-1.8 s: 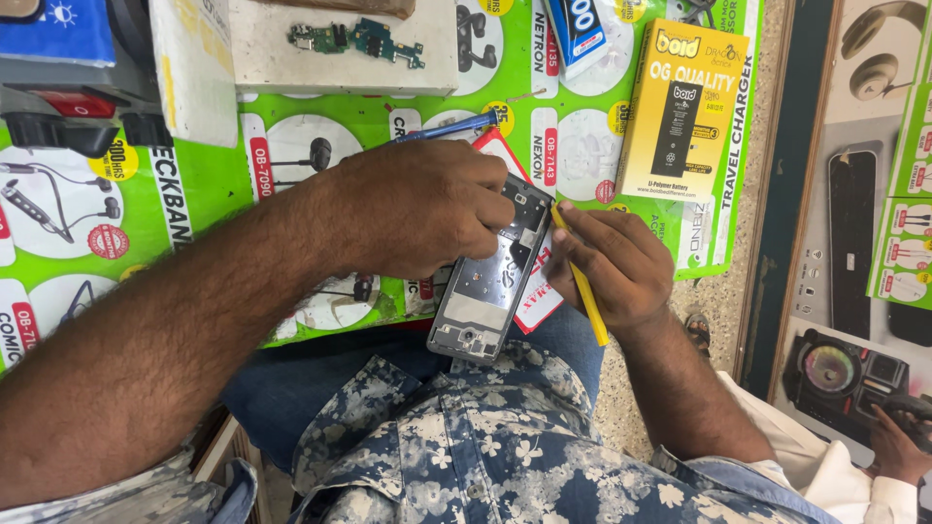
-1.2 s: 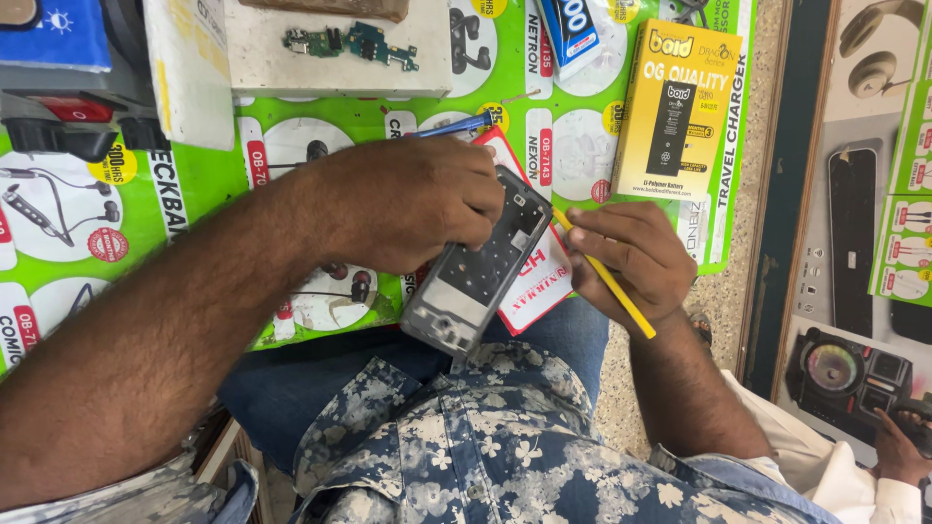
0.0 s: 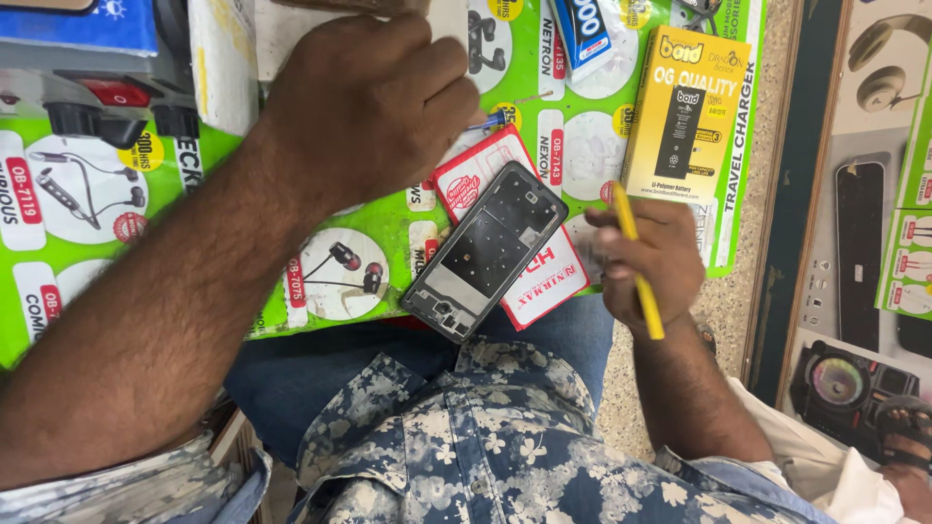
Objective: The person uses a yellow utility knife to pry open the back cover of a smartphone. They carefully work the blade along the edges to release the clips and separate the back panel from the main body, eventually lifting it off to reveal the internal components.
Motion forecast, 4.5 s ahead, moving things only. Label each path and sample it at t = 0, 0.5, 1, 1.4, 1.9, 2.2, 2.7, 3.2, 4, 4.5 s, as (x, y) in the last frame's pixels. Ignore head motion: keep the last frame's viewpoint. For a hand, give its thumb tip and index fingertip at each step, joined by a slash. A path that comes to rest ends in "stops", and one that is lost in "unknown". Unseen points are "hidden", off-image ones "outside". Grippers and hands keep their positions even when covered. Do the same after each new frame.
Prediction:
dark smartphone with exposed back: (485, 250) (479, 254) (464, 282) (452, 300) (506, 252) (520, 238) (493, 223) (516, 230) (506, 224) (522, 246)
yellow utility knife: (636, 259) (528, 271) (536, 297) (527, 308) (598, 311) (592, 299) (661, 292) (653, 286) (646, 178) (711, 268)
red and white flat package: (513, 230) (513, 230) (513, 230) (509, 230) (505, 239) (530, 220) stops
left hand: (465, 109)/(431, 113) (479, 148)/(444, 131) (441, 239)/(426, 146) (476, 222)/(478, 186) (499, 202)/(501, 172) (451, 234)/(499, 211) (441, 245)/(468, 235) (466, 266)/(472, 257) (446, 266)/(473, 228) (455, 278)/(501, 267)
right hand: (604, 254)/(603, 237) (487, 306)/(510, 261) (497, 309)/(522, 295) (498, 318)/(512, 302) (557, 281)/(580, 297) (541, 274)/(577, 283) (669, 307)/(659, 247) (636, 270)/(643, 243) (692, 209)/(657, 172) (711, 267)/(703, 225)

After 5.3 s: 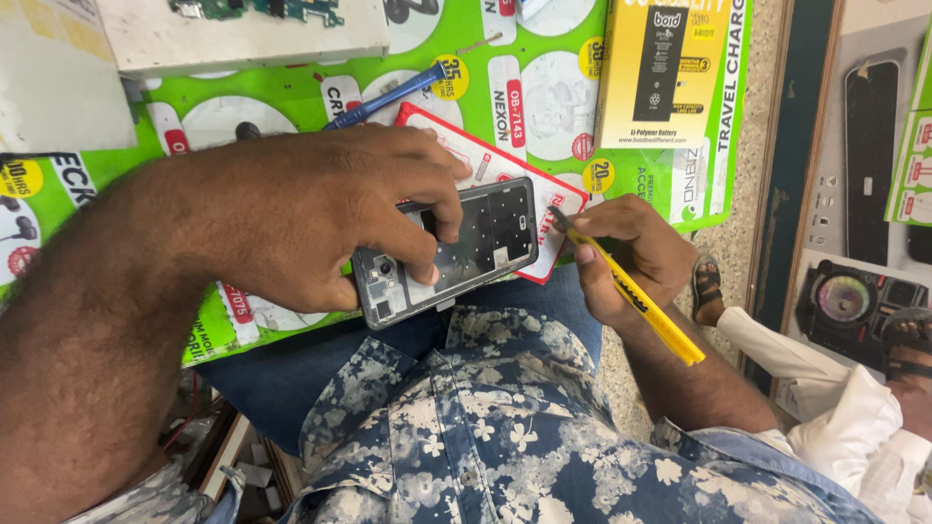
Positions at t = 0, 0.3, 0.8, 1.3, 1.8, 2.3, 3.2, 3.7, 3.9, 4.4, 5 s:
yellow utility knife: (632, 291) (626, 291) (623, 284) (603, 302) (573, 313) (571, 305) (592, 294) (579, 304) (574, 303) (573, 301) (577, 294)
left hand: (342, 299)/(415, 285) (339, 305)/(413, 294) (375, 309)/(425, 292) (381, 308)/(426, 290) (407, 320)/(429, 290) (377, 316)/(420, 292) (382, 316)/(422, 289) (382, 314)/(414, 290) (383, 309)/(415, 289) (371, 309)/(416, 288) (369, 300)/(414, 271)
right hand: (587, 239)/(588, 225) (580, 240)/(579, 225) (577, 226)/(571, 220) (561, 229)/(559, 228) (542, 240)/(547, 228) (549, 235)/(546, 225) (551, 229)/(550, 215) (537, 232)/(534, 220) (538, 228)/(527, 213) (546, 251)/(530, 214) (550, 239)/(532, 208)

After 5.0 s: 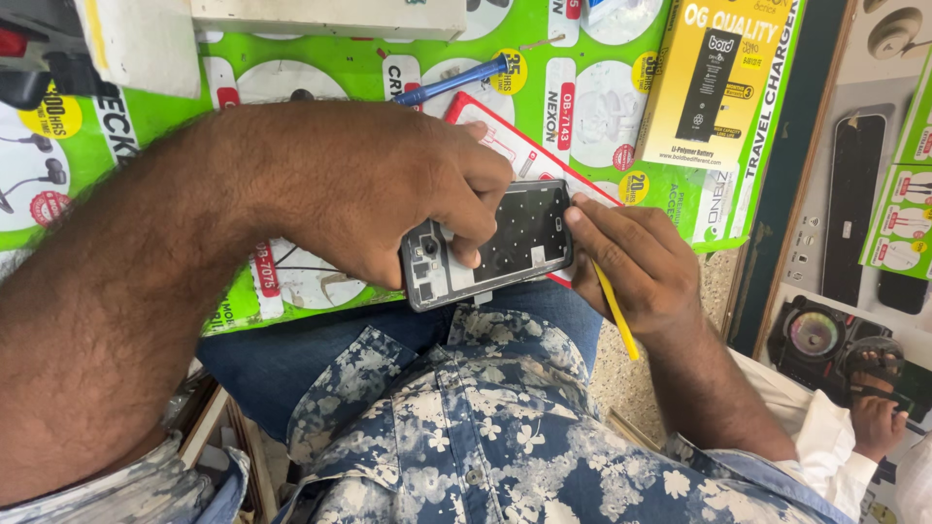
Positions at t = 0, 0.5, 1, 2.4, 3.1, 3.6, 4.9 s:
dark smartphone with exposed back: (486, 245) (475, 215) (477, 195) (477, 188) stops
yellow utility knife: (610, 300) (623, 281) (643, 265) (646, 258) (621, 253) (615, 241) (616, 238)
left hand: (410, 286)/(459, 260) (372, 244)/(453, 225) (372, 195)/(465, 171) (371, 184)/(466, 169) (375, 177)/(466, 167) (371, 173)/(462, 167) (373, 176)/(465, 176)
right hand: (586, 243)/(575, 209) (592, 234)/(574, 207) (597, 229)/(594, 195) (598, 221)/(586, 195) (575, 213)/(555, 185) (566, 206)/(545, 174) (565, 202)/(544, 174)

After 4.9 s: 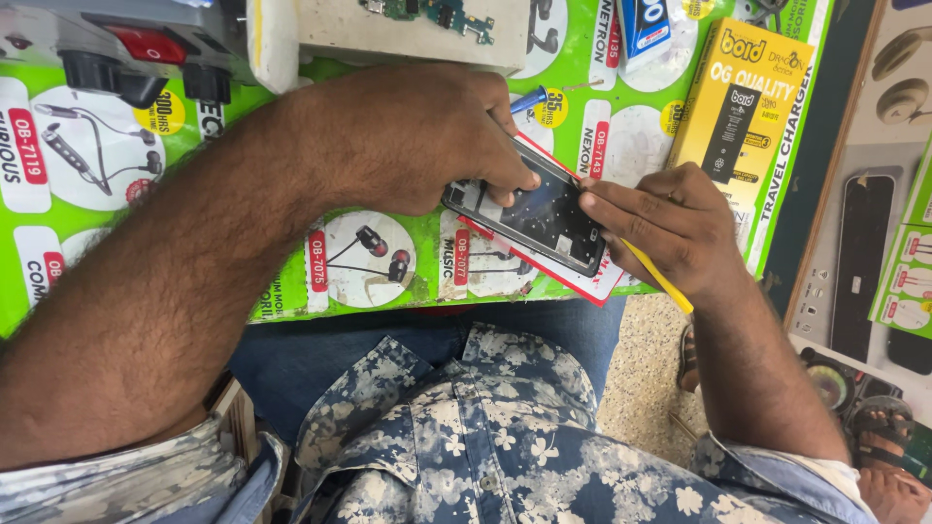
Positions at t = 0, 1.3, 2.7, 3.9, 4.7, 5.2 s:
dark smartphone with exposed back: (527, 207) (528, 209) (582, 189) (478, 230) (479, 234) (477, 242)
yellow utility knife: (645, 262) (618, 240) (680, 238) (601, 276) (679, 299) (672, 299)
left hand: (430, 188)/(514, 194) (463, 194)/(498, 213) (541, 184)/(554, 193) (416, 215)/(427, 204) (496, 268)/(505, 265) (488, 283)/(504, 279)
right hand: (598, 226)/(583, 198) (572, 203)/(553, 174) (622, 209)/(671, 210) (549, 255)/(583, 262) (674, 282)/(654, 246) (621, 270)/(625, 253)

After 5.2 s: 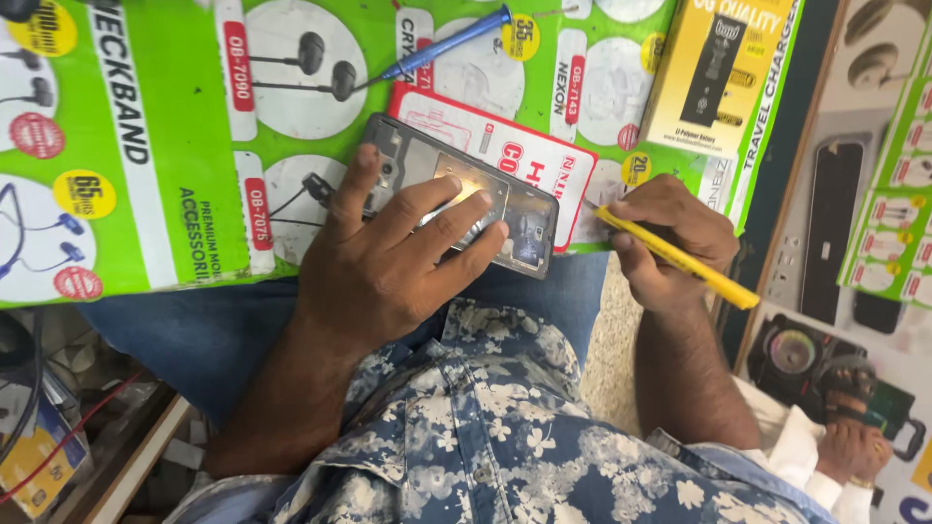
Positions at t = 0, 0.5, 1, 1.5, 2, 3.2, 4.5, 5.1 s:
yellow utility knife: (674, 256) (681, 250) (662, 243) (639, 276) (662, 247) (678, 261) (679, 269) (679, 274)
left hand: (470, 243)/(489, 238) (482, 251)/(494, 239) (493, 249)/(502, 234) (493, 246)/(501, 229) (496, 248)/(503, 236) (499, 247)/(504, 234) (506, 252)/(510, 238) (503, 260)/(507, 242)
right hand: (618, 225)/(621, 207) (634, 235)/(623, 209) (610, 218)/(607, 203) (594, 230)/(599, 218) (614, 227)/(612, 209) (627, 238)/(619, 223) (621, 236)/(619, 225) (617, 248)/(617, 233)

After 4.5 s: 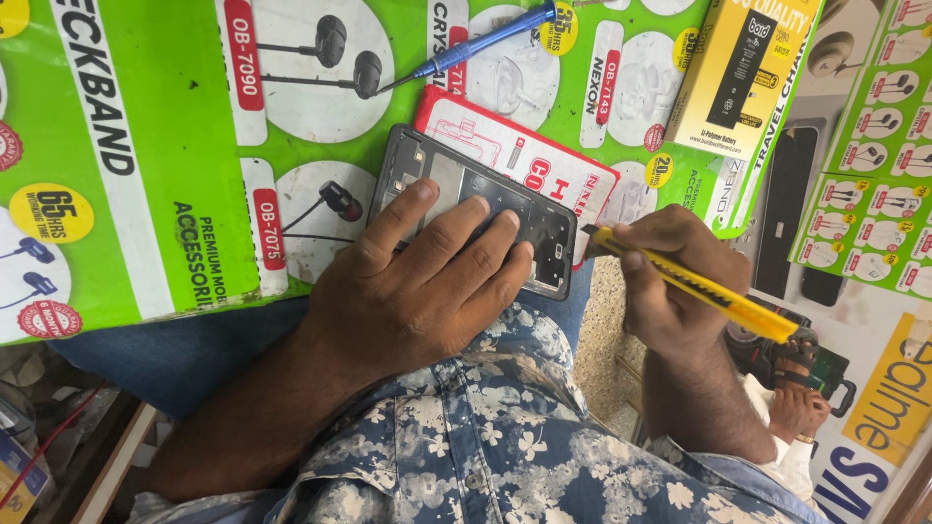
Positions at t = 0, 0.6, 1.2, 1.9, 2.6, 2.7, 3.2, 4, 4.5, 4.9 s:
yellow utility knife: (692, 284) (693, 290) (694, 284) (692, 293) (646, 339) (628, 348) (611, 343) (707, 284) (737, 229) (742, 224)
left hand: (515, 266)/(518, 249) (509, 273)/(514, 253) (511, 268)/(515, 251) (513, 269)/(516, 251) (511, 272)/(516, 251) (511, 272)/(514, 252) (513, 270)/(515, 251) (504, 276)/(512, 254) (497, 264)/(494, 260) (499, 264)/(496, 262)
right hand: (632, 246)/(630, 233) (628, 259)/(627, 242) (632, 250)/(628, 245) (629, 253)/(630, 242) (598, 272)/(600, 260) (590, 277)/(591, 263) (577, 277)/(580, 262) (667, 276)/(642, 226) (803, 260)/(725, 207) (775, 243)/(762, 223)

